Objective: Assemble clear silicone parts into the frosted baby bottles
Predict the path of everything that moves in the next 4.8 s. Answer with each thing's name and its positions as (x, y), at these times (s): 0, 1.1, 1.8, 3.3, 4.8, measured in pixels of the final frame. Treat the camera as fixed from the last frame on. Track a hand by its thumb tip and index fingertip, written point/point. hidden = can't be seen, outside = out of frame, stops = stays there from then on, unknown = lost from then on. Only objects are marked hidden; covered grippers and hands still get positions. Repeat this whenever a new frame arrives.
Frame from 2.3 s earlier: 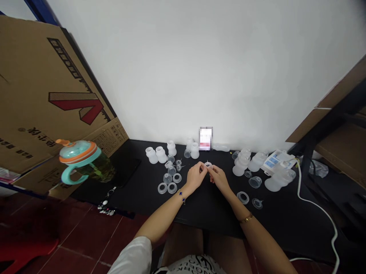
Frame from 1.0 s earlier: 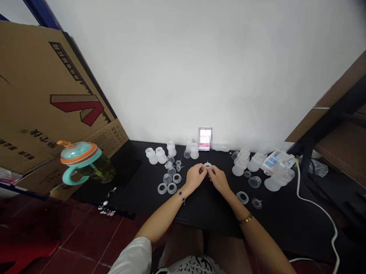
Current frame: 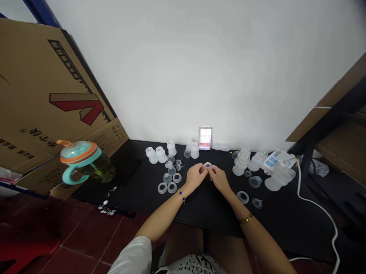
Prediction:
left hand: (206, 168)/(203, 173) (207, 167)/(205, 172) (207, 166)/(210, 165) (207, 168)/(209, 166) (196, 156)/(194, 153)
right hand: (208, 167)/(211, 175) (210, 165)/(209, 166) (208, 167)/(207, 168) (208, 169)/(207, 169) (212, 169)/(210, 164)

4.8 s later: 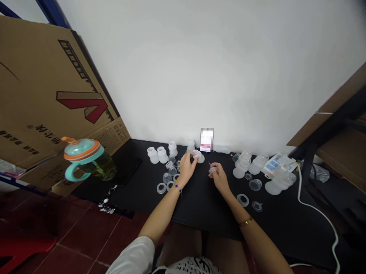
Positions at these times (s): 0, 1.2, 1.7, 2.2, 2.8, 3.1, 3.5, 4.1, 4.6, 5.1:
clear silicone spout with collar ring: (213, 170) (217, 163) (214, 163) stops
frosted baby bottle: (198, 157) (204, 174) (205, 177) (205, 177) (205, 177) (205, 176) (205, 176) (206, 176) stops
left hand: (197, 157)/(195, 155) (207, 164)/(206, 164) (210, 166)/(209, 167) (211, 167)/(209, 168) (212, 169)/(209, 167) (211, 167)/(209, 169) (210, 166)/(211, 168) (215, 174)/(211, 168) stops
right hand: (213, 171)/(211, 166) (225, 163)/(220, 159) (219, 163)/(219, 158) (215, 164)/(219, 157) (214, 164)/(214, 161) stops

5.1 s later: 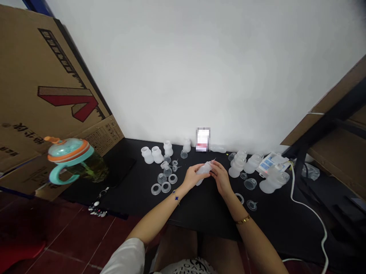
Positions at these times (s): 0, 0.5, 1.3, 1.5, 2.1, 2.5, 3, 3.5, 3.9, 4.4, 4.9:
clear silicone spout with collar ring: (209, 165) (208, 165) (208, 165) (208, 165) (209, 165) (210, 166) (210, 166) (212, 168) (212, 167) (209, 156) (210, 157)
frosted baby bottle: (202, 173) (202, 173) (202, 170) (202, 171) (203, 170) (203, 170) (204, 171) (205, 172) (206, 171) (202, 161) (203, 162)
left hand: (210, 176)/(207, 165) (209, 175)/(206, 165) (209, 176)/(205, 165) (209, 176)/(205, 162) (209, 177)/(206, 164) (209, 177)/(204, 166) (210, 178)/(205, 167) (211, 179)/(207, 168) (210, 178)/(208, 165) (207, 166)/(204, 154) (255, 165)/(265, 159)
right hand: (211, 165)/(212, 162) (211, 164)/(211, 162) (210, 164)/(211, 162) (210, 164)/(211, 162) (213, 163)/(212, 163) (212, 163)/(211, 162) (213, 162)/(213, 166) (213, 162)/(217, 169) (214, 162)/(215, 166) (212, 162)/(207, 166) (180, 186)/(176, 199)

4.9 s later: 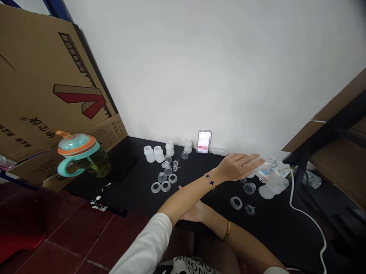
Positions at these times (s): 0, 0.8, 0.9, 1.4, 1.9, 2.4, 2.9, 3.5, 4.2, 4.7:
clear silicone spout with collar ring: (211, 159) (213, 161) (213, 165) (209, 165) (209, 167) (211, 171) (211, 171) (209, 170) (212, 172) (212, 173)
frosted baby bottle: (204, 163) (205, 165) (206, 169) (201, 169) (203, 170) (204, 170) (202, 170) (201, 173) (205, 176) (206, 174)
left hand: (255, 169)/(265, 164) (208, 170)/(210, 158) (208, 174)/(211, 162) (208, 176)/(205, 163) (203, 173)/(206, 163) (202, 174)/(211, 168) (202, 174)/(212, 169) (207, 179)/(208, 165) (207, 181)/(208, 170) (204, 176)/(209, 172)
right hand: (180, 186)/(175, 198) (223, 159)/(217, 156) (219, 160)/(214, 158) (213, 163)/(209, 161) (211, 164)/(211, 167) (212, 164)/(212, 174) (213, 163)/(214, 179) (210, 167)/(212, 171) (213, 166)/(217, 177) (212, 167)/(213, 175)

